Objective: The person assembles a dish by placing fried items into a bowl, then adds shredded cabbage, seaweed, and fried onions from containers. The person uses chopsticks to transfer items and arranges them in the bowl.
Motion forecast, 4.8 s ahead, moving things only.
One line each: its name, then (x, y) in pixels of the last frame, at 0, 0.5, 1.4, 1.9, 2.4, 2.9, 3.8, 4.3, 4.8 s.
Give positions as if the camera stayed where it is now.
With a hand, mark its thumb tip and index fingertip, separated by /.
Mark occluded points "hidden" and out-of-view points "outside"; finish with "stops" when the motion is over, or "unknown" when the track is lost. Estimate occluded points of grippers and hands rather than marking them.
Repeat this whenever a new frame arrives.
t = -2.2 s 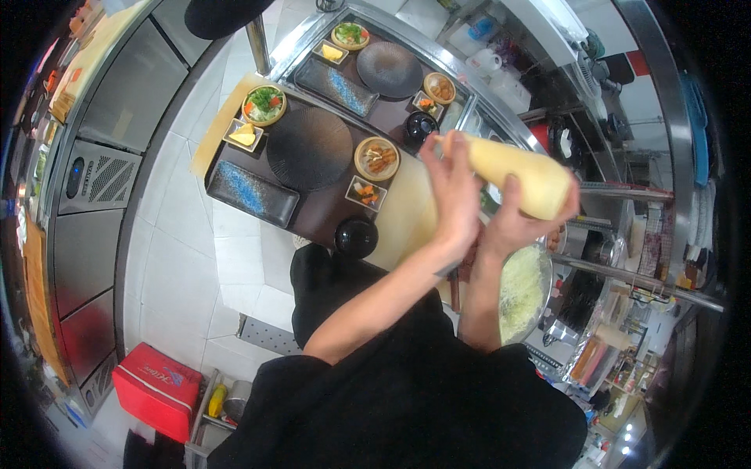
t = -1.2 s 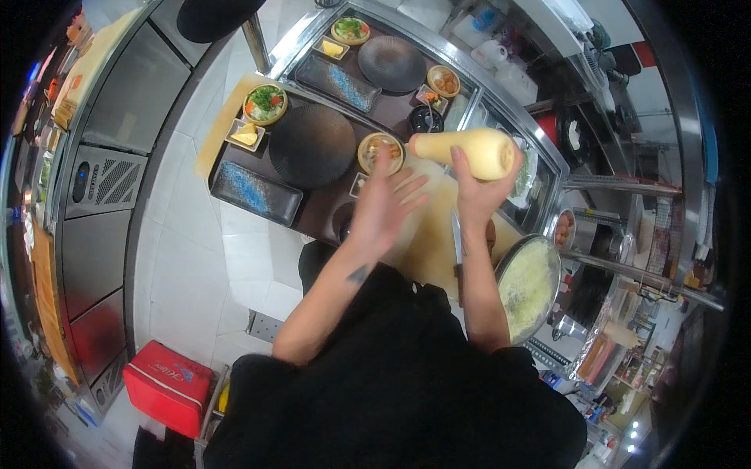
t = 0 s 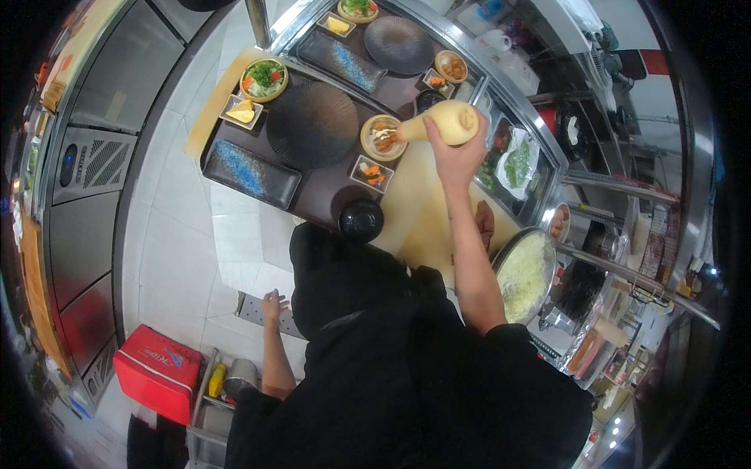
mayonnaise squeeze bottle: (441, 124) (447, 124) (468, 122) (494, 52) (495, 47) (486, 54) (492, 45) (489, 54) (505, 64)
left hand: (275, 289)/(277, 292) (276, 285)/(278, 287) (273, 285)/(274, 286) (275, 295)/(277, 297) (286, 300)/(289, 303) (283, 296)/(284, 298) stops
right hand: (426, 120)/(466, 106) (431, 119)/(468, 107) (501, 121)/(490, 119) (489, 42)/(516, 48) (486, 38)/(512, 40) (478, 46)/(502, 47) (485, 37)/(508, 39) (479, 47)/(503, 47) (506, 53)/(525, 67)

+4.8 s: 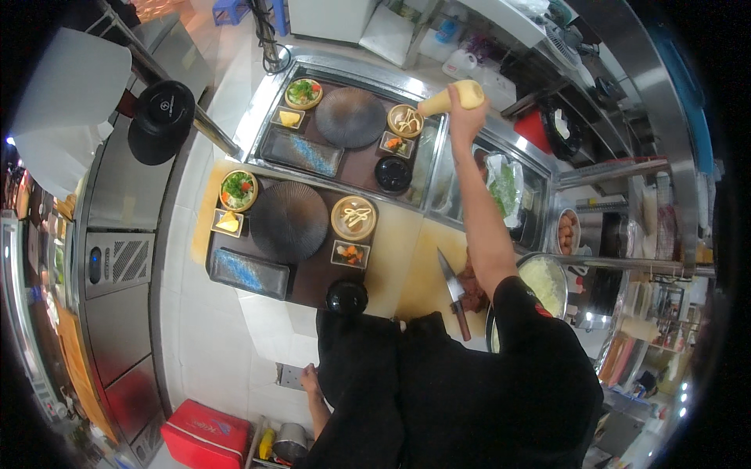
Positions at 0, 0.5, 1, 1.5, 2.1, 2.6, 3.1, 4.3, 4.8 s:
mayonnaise squeeze bottle: (453, 98) (465, 138) (534, 332) (562, 327) hidden hidden hidden hidden hidden
clear container of shredded seaweed: hidden hidden hidden (629, 338) (629, 338) (629, 338) (638, 341) (423, 277) (413, 245)
clear seaweed container lid: hidden hidden hidden (636, 349) (636, 349) (636, 349) (643, 351) (483, 271) (463, 214)
left hand: (310, 363)/(310, 364) (277, 317)/(277, 309) (540, 347)/(558, 322) (564, 334)/(568, 323) (534, 314)/(535, 308) (534, 326)/(534, 320) (557, 395)/(557, 388) (403, 285)/(446, 264) (376, 240)/(425, 220)
right hand: (449, 88)/(475, 92) (495, 158)/(479, 144) (549, 330)/(534, 311) (520, 418)/(511, 404) (531, 420)/(527, 409) (609, 401)/(609, 395) (626, 373)/(642, 369) (449, 351)/(453, 342) (465, 287)/(464, 279)

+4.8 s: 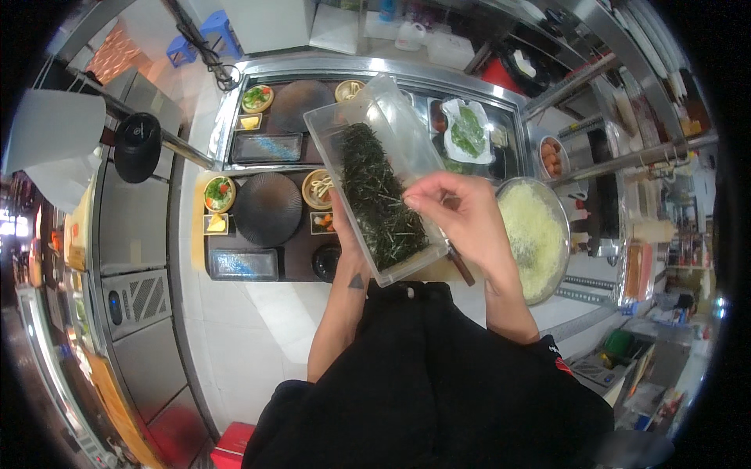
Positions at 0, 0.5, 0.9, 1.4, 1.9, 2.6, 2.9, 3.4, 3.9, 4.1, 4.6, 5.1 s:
clear container of shredded seaweed: (375, 193) (327, 196) (266, 219) (245, 279) (259, 261) (291, 202) (304, 190) (310, 182) (319, 171) (315, 175) (293, 246) (286, 246)
clear seaweed container lid: (405, 147) (336, 146) (279, 186) (249, 245) (266, 221) (298, 157) (312, 144) (320, 135) (328, 121) (329, 130) (314, 202) (307, 202)
pinch of shredded seaweed: (400, 197) (344, 179) (315, 157) (328, 187) (328, 188) hidden hidden hidden hidden hidden (321, 181) (321, 181)
pinch of shredded seaweed: hidden hidden hidden hidden hidden hidden hidden (291, 182) (306, 145) (333, 87) (352, 88) (351, 95)
left hand: (325, 188)/(373, 164) (276, 200)/(313, 172) (226, 233)/(253, 197) (215, 307)/(232, 259) (224, 284)/(246, 239) (254, 219)/(284, 191) (265, 203)/(297, 176) (274, 194)/(305, 169) (278, 181)/(313, 156) (272, 189)/(311, 155) (254, 280)/(280, 234) (248, 281)/(284, 225)
right hand: (410, 202)/(409, 196) (350, 171)/(346, 169) (320, 147)/(318, 146) (328, 177)/(330, 174) (336, 180)/(333, 174) (306, 200)/(302, 190) (314, 198)/(314, 192) (318, 189)/(317, 180) (326, 156)/(325, 156) (354, 97)/(350, 98) (352, 87)/(355, 85) (353, 80)/(356, 80)

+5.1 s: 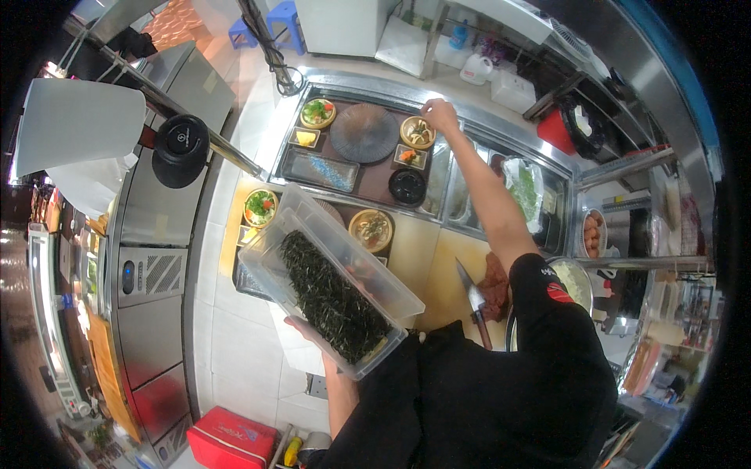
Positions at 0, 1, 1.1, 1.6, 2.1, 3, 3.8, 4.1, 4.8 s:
clear container of shredded seaweed: (325, 293) (483, 319) (512, 337) (577, 425) (599, 451) (637, 386) (658, 429) hidden hidden
clear seaweed container lid: (356, 256) (525, 331) (538, 354) (581, 423) (601, 451) (640, 386) (659, 428) hidden hidden
clear container of tan flakes: hidden hidden hidden (656, 385) (655, 359) (677, 397) outside (507, 409) (359, 371)
clear flake container lid: hidden hidden hidden (660, 385) (659, 359) hidden outside (512, 411) (420, 343)
left hand: (280, 321)/(326, 268) (444, 310)/(474, 296) (475, 332)/(494, 317) (572, 420)/(573, 405) (641, 376)/(650, 371) unknown
right hand: (419, 114)/(422, 114) (468, 385)/(526, 344) (465, 398)/(523, 370) (551, 463)/(555, 444) outside/(579, 459) (633, 412)/(628, 395) outside/(632, 445) (494, 453)/(537, 428) (460, 387)/(442, 354)

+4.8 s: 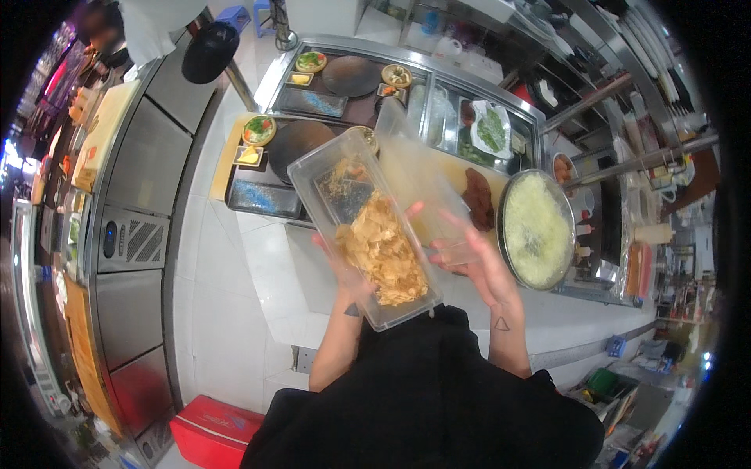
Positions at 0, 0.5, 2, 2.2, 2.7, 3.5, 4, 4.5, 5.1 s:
clear container of tan flakes: (364, 229) (353, 208) (274, 230) (286, 227) (335, 171) (359, 143) (380, 124) (379, 123) (319, 179)
clear flake container lid: (422, 182) (370, 156) (295, 193) (304, 190) (345, 131) (370, 99) (388, 82) (401, 96) (336, 144)
pinch of tan flakes: hidden hidden hidden hidden hidden (373, 98) (388, 88) (416, 31) (399, 75)
left hand: (308, 234)/(391, 196) (300, 208)/(363, 183) (231, 249)/(271, 210) (241, 246)/(283, 210) (288, 175)/(328, 158) (316, 141)/(358, 128) (335, 119)/(377, 109) (335, 122)/(378, 108) (264, 210)/(319, 168)
right hand: (471, 230)/(442, 222) (418, 190)/(414, 170) (370, 138)/(370, 137) (367, 141)/(368, 139) (361, 146)/(351, 136) (383, 106)/(378, 107) (397, 95)/(395, 94) (423, 34)/(419, 39) (399, 70)/(402, 72)

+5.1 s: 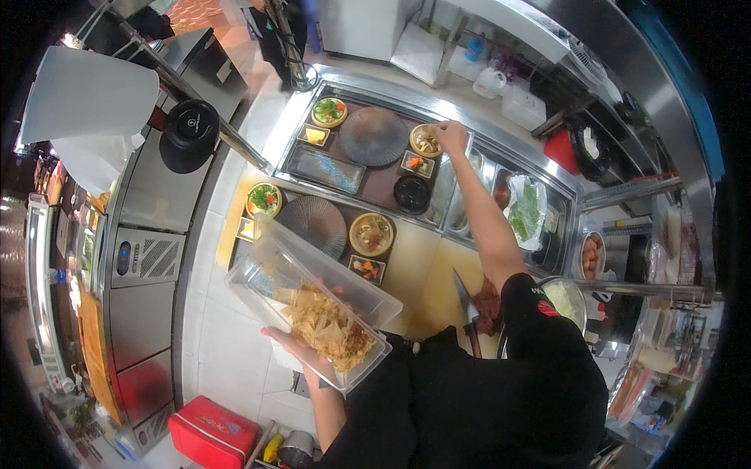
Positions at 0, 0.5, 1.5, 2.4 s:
clear container of tan flakes: (311, 314) (317, 312) (511, 420) (643, 408)
clear flake container lid: (332, 277) (341, 277) (523, 426) (647, 407)
left hand: (258, 330)/(317, 281) (264, 329)/(320, 283) (502, 394)/(518, 391) (465, 441)/(459, 424)
right hand: (432, 127)/(435, 128) (438, 139)/(439, 131) (451, 463)/(511, 446) (640, 424)/(633, 409)

